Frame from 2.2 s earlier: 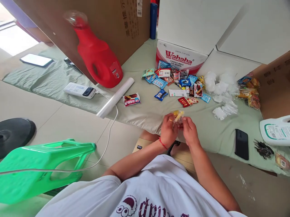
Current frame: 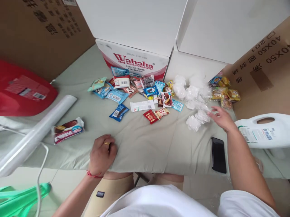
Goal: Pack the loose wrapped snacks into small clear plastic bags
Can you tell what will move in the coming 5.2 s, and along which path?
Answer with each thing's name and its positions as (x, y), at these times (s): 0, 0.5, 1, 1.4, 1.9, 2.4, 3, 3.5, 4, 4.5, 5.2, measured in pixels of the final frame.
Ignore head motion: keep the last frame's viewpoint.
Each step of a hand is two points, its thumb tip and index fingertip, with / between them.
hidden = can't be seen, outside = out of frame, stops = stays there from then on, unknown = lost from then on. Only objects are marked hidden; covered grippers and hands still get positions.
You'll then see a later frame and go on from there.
clear plastic bag: (193, 123) (200, 129) (140, 159) (145, 156) (148, 150) (154, 151) (139, 162) (153, 163) (154, 159) (139, 164) (136, 159)
left hand: (112, 143)/(115, 142) (113, 150)/(116, 149) (129, 158)/(132, 157) (119, 146)/(115, 153) (140, 162)/(138, 162) (133, 155)/(135, 156) (132, 164)/(129, 166) (127, 157)/(128, 161) (126, 150)/(132, 156) (126, 148)/(124, 155) (121, 146)/(117, 145)
right hand: (209, 113)/(210, 111) (196, 134)/(200, 132) (151, 162)/(157, 159) (154, 163)/(159, 159) (145, 171)/(149, 167) (157, 166)/(160, 164) (153, 174)/(157, 165) (153, 160)/(154, 158) (153, 158)/(153, 156) (155, 160)/(154, 160) (154, 161)/(145, 161)

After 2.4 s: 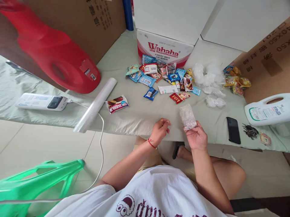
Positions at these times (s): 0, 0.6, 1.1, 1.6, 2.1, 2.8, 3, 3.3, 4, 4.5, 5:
clear plastic bag: (188, 117) (176, 126) (186, 126) (185, 126) (174, 129) (171, 126) (170, 128) (171, 130) (173, 130) (173, 125) (167, 125)
left hand: (171, 121)/(170, 124) (174, 123)/(169, 128) (170, 119)/(167, 125) (169, 114)/(169, 122) (168, 114)/(164, 121) (161, 114)/(157, 114) (163, 115)/(162, 117) (166, 116)/(166, 120) (175, 119)/(170, 122) (162, 113)/(158, 115) (146, 110)/(144, 110)
right hand: (192, 127)/(193, 126) (187, 134)/(188, 130) (188, 123)/(185, 125) (185, 124)/(183, 125) (188, 124)/(184, 127) (186, 127)/(181, 125) (183, 128)/(177, 127) (184, 129)/(177, 127) (184, 130)/(178, 128) (191, 129)/(187, 127) (192, 124)/(190, 123)

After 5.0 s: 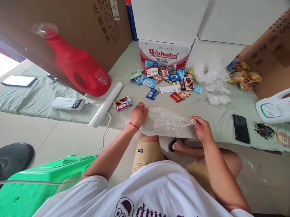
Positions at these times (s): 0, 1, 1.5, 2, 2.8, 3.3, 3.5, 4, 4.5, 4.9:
clear plastic bag: (167, 122) (174, 116) (171, 118) (175, 113) (176, 120) (166, 122) (172, 123) (174, 121) stops
red and white chocolate snack packet: (123, 104) (123, 104) (123, 104) (123, 104) (123, 104) (123, 104) (123, 104) (123, 104) (126, 101) (166, 108)
left hand: (147, 108)/(146, 108) (161, 104)/(162, 108) (155, 105)/(150, 106) (154, 103)/(151, 107) (157, 105)/(158, 102) (155, 119)/(153, 114) (156, 129)/(151, 132) (149, 108)/(151, 103) (127, 106)/(128, 98) (170, 104)/(170, 105)
right hand: (191, 120)/(189, 120) (183, 116)/(184, 118) (190, 106)/(193, 108) unknown

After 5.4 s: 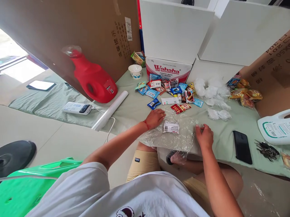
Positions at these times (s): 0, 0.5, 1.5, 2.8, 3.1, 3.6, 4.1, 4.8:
red and white chocolate snack packet: (189, 96) (189, 96) (187, 95) (163, 117) (167, 121) (167, 120) (173, 120) (168, 120)
left hand: (164, 117)/(166, 116) (161, 120)/(163, 115) (161, 118)/(163, 112) (160, 119)/(163, 112) (161, 118)/(163, 112) (159, 114)/(162, 110) (170, 132)/(173, 126) (165, 132)/(167, 123)
right hand: (197, 127)/(200, 125) (185, 113)/(183, 107) (185, 98)/(191, 93) (163, 121)/(160, 113) (167, 125)/(163, 117) (166, 124)/(163, 117) (171, 107)/(169, 101) (167, 125)/(165, 117)

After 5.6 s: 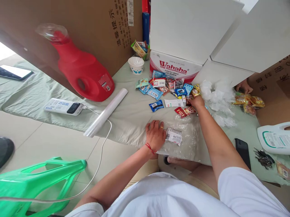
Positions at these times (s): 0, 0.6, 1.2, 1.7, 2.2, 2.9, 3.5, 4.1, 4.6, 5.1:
clear plastic bag: (179, 138) (175, 138) (181, 137) (181, 137) (181, 137) (180, 137) (173, 133) (170, 137) (169, 139) (168, 139)
dark brown snack bar: (189, 101) (191, 122) (173, 127) stops
left hand: (165, 130)/(164, 123) (165, 120)/(163, 122) (173, 138)/(177, 128) (173, 137)/(175, 127) (176, 138)/(177, 127) (173, 135)/(173, 126) (158, 113)/(159, 115) (166, 120)/(165, 119) (151, 124)/(150, 125) (156, 128)/(153, 129)
right hand: (188, 98)/(192, 99) (191, 128)/(190, 117) (243, 101)/(244, 100) unknown

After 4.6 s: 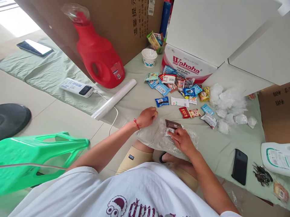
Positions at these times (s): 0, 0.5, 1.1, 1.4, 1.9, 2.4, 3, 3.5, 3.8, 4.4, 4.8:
clear plastic bag: (169, 136) (168, 136) (177, 138) (176, 138) (175, 132) (180, 132) (184, 139) (184, 141) (183, 139) stops
left hand: (154, 118)/(153, 119) (158, 123)/(155, 124) (168, 134)/(172, 133) (168, 134)/(173, 134) (170, 131)/(172, 127) (169, 123)/(176, 122) (172, 127)/(177, 126) stops
right hand: (172, 137)/(167, 133) (172, 137)/(166, 135) (175, 151)/(173, 143) (177, 140)/(173, 137) (177, 128)/(175, 129) (184, 122)/(183, 124) (197, 130)/(195, 133) (192, 138)/(191, 140) (186, 144)/(188, 143) (188, 153)/(194, 155) (191, 155)/(189, 154)

